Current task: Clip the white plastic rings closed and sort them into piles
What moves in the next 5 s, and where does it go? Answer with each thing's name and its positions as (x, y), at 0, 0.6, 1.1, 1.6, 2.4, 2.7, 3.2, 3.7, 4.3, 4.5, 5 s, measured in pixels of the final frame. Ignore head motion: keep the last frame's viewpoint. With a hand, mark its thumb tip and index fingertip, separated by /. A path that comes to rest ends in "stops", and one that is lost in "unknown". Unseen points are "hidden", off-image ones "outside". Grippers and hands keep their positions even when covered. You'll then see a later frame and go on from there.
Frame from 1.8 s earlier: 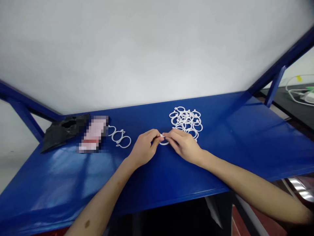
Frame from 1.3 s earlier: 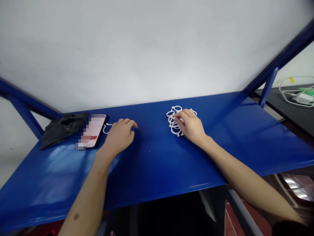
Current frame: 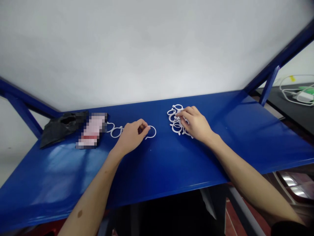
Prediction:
white plastic ring: (151, 132) (161, 132) (165, 130) (161, 131) (172, 119) hidden hidden hidden hidden hidden hidden
white plastic ring: (116, 132) (116, 132) (116, 132) (116, 132) (116, 132) (126, 131) (142, 129) (148, 131) (164, 133) (164, 131) (165, 130)
left hand: (151, 127)/(147, 130) (158, 130)/(158, 127) (160, 134)/(161, 130) (158, 128)/(161, 132) (151, 124)/(151, 118) (125, 123)/(122, 121) (141, 128)/(149, 124) (145, 127)/(146, 128) (159, 131)/(157, 133) (158, 130)/(160, 129) (160, 130)/(160, 129)
right hand: (181, 117)/(175, 117) (163, 139)/(164, 139) (163, 138)/(162, 122) (165, 135)/(161, 127) (175, 118)/(170, 116) (187, 106)/(186, 105) (182, 105)/(180, 105) (182, 107)/(180, 109) (166, 134)/(163, 130) (164, 137)/(162, 132) (164, 137)/(163, 129)

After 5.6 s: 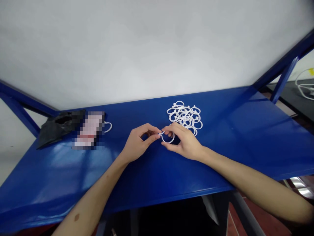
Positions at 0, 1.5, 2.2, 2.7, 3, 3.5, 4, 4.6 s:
white plastic ring: (107, 127) (119, 119) (148, 130) (158, 136) (162, 139) (162, 137) (161, 141) (162, 143)
left hand: (160, 135)/(160, 133) (136, 124)/(132, 119) (145, 126)/(142, 127) (155, 131)/(155, 132) (159, 136)/(159, 137) (160, 138)/(160, 138) (158, 138)/(161, 142) (159, 139)/(159, 145)
right hand: (163, 142)/(162, 133) (177, 118)/(177, 107) (171, 125)/(169, 115) (162, 139)/(163, 133) (164, 139)/(165, 139) (166, 137)/(164, 137) (165, 143)/(165, 145) (164, 143)/(165, 147)

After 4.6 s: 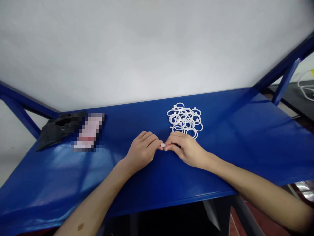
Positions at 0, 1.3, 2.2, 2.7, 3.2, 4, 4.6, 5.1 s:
white plastic ring: (162, 146) (199, 113) hidden hidden hidden hidden hidden hidden
left hand: (159, 142)/(160, 148) (156, 136)/(155, 127) (155, 136)/(154, 127) (156, 136)/(155, 127) (156, 136)/(155, 127) (156, 136)/(155, 127) (157, 137)/(156, 126) (158, 137)/(159, 133)
right hand: (165, 146)/(166, 150) (196, 109)/(196, 110) (161, 164)/(157, 152) (162, 162)/(157, 152) (162, 162)/(157, 152) (169, 144)/(168, 140) (173, 140)/(173, 140) (174, 131)/(176, 131)

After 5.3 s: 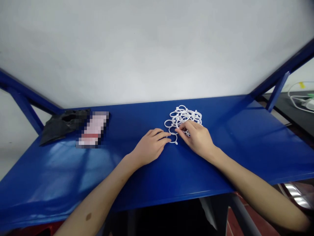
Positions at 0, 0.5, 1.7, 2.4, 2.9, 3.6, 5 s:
white plastic ring: (172, 138) hidden (157, 124) (155, 123) (163, 133) (164, 135) (166, 136)
white plastic ring: (173, 130) (172, 131) (164, 139) stops
white plastic ring: (169, 123) (169, 123) (168, 129) (168, 129) (168, 129) (169, 128) (172, 127)
left hand: (165, 142)/(170, 141) (170, 146)/(166, 146) (156, 131)/(157, 132) (156, 130)/(157, 130) (161, 139)/(163, 141) (165, 143)/(166, 143) (167, 142)/(163, 147)
right hand: (177, 129)/(180, 130) (177, 132)/(172, 132) (167, 147)/(167, 144) (171, 141)/(170, 141) (165, 142)/(165, 143) (169, 141)/(168, 140) (169, 141)/(170, 144)

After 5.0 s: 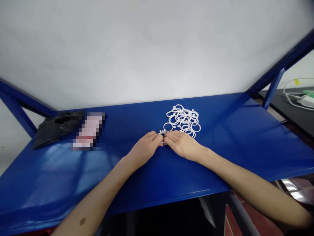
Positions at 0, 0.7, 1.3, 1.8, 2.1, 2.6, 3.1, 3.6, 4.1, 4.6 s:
white plastic ring: (162, 136) (143, 120) (131, 119) stops
white plastic ring: (162, 140) (141, 121) (130, 126) stops
white plastic ring: (168, 127) (168, 127) (168, 130) (160, 135) (160, 135) (161, 135) (161, 136) (162, 136) (162, 137) (164, 138)
white plastic ring: hidden hidden (172, 122) (166, 130) (164, 127) (163, 127) (164, 130) (163, 132) (162, 134) (164, 136)
left hand: (164, 142)/(160, 147) (141, 126)/(146, 125) (155, 137)/(166, 131) (163, 142)/(160, 140) (160, 139)/(159, 135) (160, 139)/(160, 143) (159, 139)/(159, 138) (159, 138)/(162, 138) (161, 140)/(160, 142) (163, 143)/(163, 144)
right hand: (165, 141)/(167, 144) (172, 127)/(170, 118) (174, 127)/(173, 128) (170, 137)/(168, 137) (165, 138)/(163, 139) (167, 132)/(160, 128) (167, 137)/(162, 137) (164, 140)/(164, 141) (166, 141)/(166, 143) (168, 142)/(169, 146)

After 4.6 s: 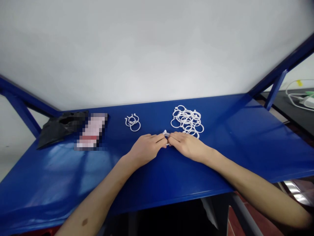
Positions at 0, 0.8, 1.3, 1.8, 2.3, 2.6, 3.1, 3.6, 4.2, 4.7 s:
white plastic ring: (166, 139) (152, 122) (138, 123) (145, 124) stops
white plastic ring: (166, 137) (152, 121) (136, 121) (137, 124) stops
small bunch of white plastic rings: hidden hidden (180, 121) (166, 136) (164, 134) (166, 135) (165, 134) (163, 133) (162, 134) (163, 135)
left hand: (166, 144)/(166, 145) (151, 129)/(153, 130) (145, 125)/(143, 122) (161, 137)/(163, 130) (163, 138)/(162, 137) (166, 142)/(164, 141) (165, 141)/(164, 142) (160, 139)/(162, 140) (161, 141)/(162, 139) (163, 142)/(162, 143)
right hand: (171, 143)/(171, 147) (173, 131)/(168, 124) (180, 124)/(179, 124) (167, 144)/(170, 144) (166, 143)/(167, 140) (169, 142)/(167, 134) (170, 139)/(168, 131) (171, 136)/(169, 134) (167, 141)/(165, 135) (166, 141)/(164, 137)

